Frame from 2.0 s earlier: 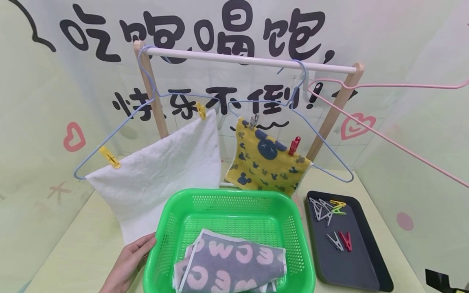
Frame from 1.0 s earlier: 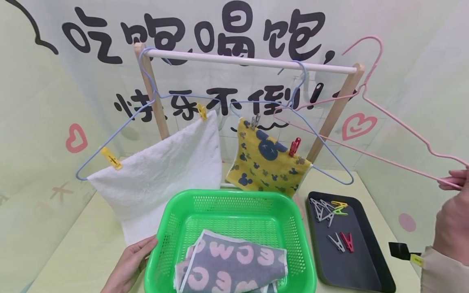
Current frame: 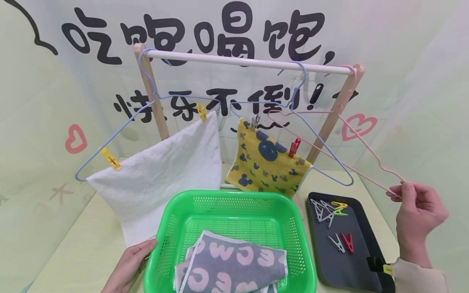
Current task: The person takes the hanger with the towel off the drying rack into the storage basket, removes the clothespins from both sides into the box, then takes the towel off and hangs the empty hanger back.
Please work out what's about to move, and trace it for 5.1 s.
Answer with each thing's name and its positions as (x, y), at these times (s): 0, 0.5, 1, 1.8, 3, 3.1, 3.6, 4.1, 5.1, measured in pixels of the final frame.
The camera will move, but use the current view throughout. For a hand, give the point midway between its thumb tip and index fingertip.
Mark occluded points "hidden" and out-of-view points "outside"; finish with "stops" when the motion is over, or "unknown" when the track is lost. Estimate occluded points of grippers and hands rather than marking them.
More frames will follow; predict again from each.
blue wire hanger: (290, 107) (290, 107) (290, 107) (290, 107) (292, 105) (292, 104) (303, 96) (301, 102) (282, 144)
yellow and navy patterned towel: (267, 163) (267, 163) (267, 163) (267, 163) (272, 164) (272, 163) (277, 160) (270, 166) (241, 226)
red clothespin: (294, 147) (294, 147) (294, 147) (294, 147) (296, 149) (297, 148) (307, 142) (306, 152) (291, 198)
gray clothespin: (255, 123) (255, 123) (255, 123) (255, 123) (256, 125) (257, 123) (258, 116) (242, 125) (207, 182)
right hand: (396, 181) (375, 180) (382, 163) (328, 151) (325, 148) (326, 147) (345, 143) (354, 150) (340, 186)

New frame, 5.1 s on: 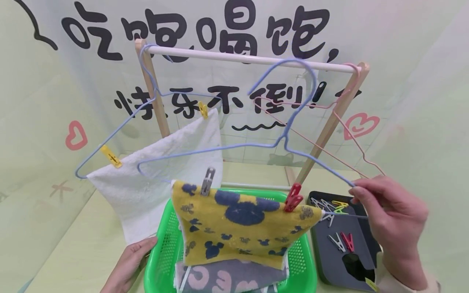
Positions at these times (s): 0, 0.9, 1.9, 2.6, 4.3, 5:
blue wire hanger: (284, 143) (239, 186) (235, 189) (235, 194) hidden (232, 193)
yellow and navy patterned towel: (242, 225) (236, 231) (228, 235) (228, 238) hidden (226, 240)
red clothespin: (293, 198) (260, 216) (257, 232) (258, 236) (258, 240) (287, 216)
gray clothespin: (208, 181) (200, 211) (196, 232) (198, 238) hidden (195, 238)
left hand: (157, 238) (152, 231) (145, 233) (151, 236) unknown
right hand: (344, 187) (290, 208) (280, 211) (277, 216) (247, 229) (280, 212)

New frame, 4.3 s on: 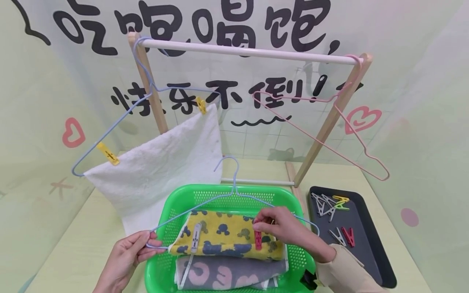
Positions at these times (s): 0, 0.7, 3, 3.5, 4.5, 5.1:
yellow and navy patterned towel: hidden (226, 236) (225, 236) (225, 236) (221, 244) (220, 247)
red clothespin: (258, 238) (286, 213) (330, 253) stops
right hand: (247, 226) (279, 209) (323, 241) (295, 217) (191, 226) (187, 230)

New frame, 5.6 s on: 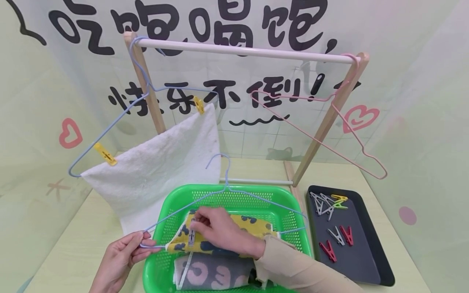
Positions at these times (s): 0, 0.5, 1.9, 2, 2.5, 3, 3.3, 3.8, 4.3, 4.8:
blue wire hanger: (226, 188) (224, 188) (222, 187) (222, 187) (221, 186) (220, 186) (223, 183) (223, 180) stops
yellow and navy patterned towel: (214, 247) (216, 239) (223, 234) (223, 234) (224, 234) (224, 233) (226, 233) (226, 231) (227, 230) (228, 235)
gray clothespin: (192, 233) (221, 219) (346, 248) (347, 251) (349, 259) (346, 254) stops
right hand: (185, 225) (213, 220) (335, 241) (337, 244) (337, 252) (335, 243) (290, 229) (268, 228) (268, 238) (270, 260)

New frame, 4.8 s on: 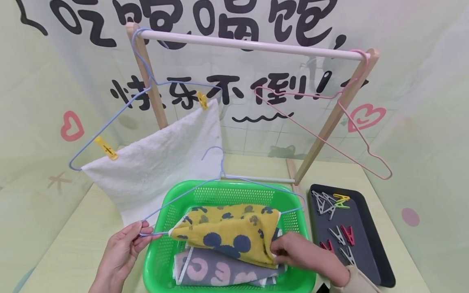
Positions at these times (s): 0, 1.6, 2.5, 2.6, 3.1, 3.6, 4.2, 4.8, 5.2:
blue wire hanger: (222, 176) (211, 160) (214, 167) (214, 167) (221, 174) (229, 180) (257, 153) (306, 98) (320, 83)
yellow and navy patterned towel: (229, 234) hidden (239, 252) stops
left hand: (140, 222) (133, 220) (131, 222) (132, 221) (136, 223) (142, 224) (141, 220) (154, 226) (154, 229)

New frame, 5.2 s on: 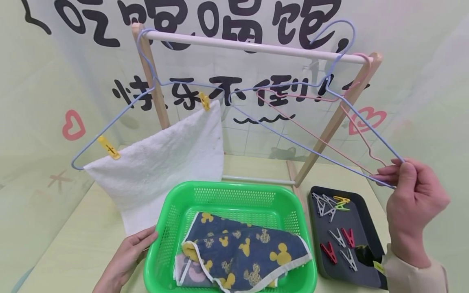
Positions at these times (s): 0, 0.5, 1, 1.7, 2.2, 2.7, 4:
blue wire hanger: (325, 86) (320, 95) (311, 100) (306, 97) stops
white towel: (160, 165) (160, 165) (160, 165) (160, 165) (160, 165) (160, 165) (141, 183)
right hand: (390, 160) (381, 158) (357, 165) (355, 159) (311, 147) (204, 151) (100, 127)

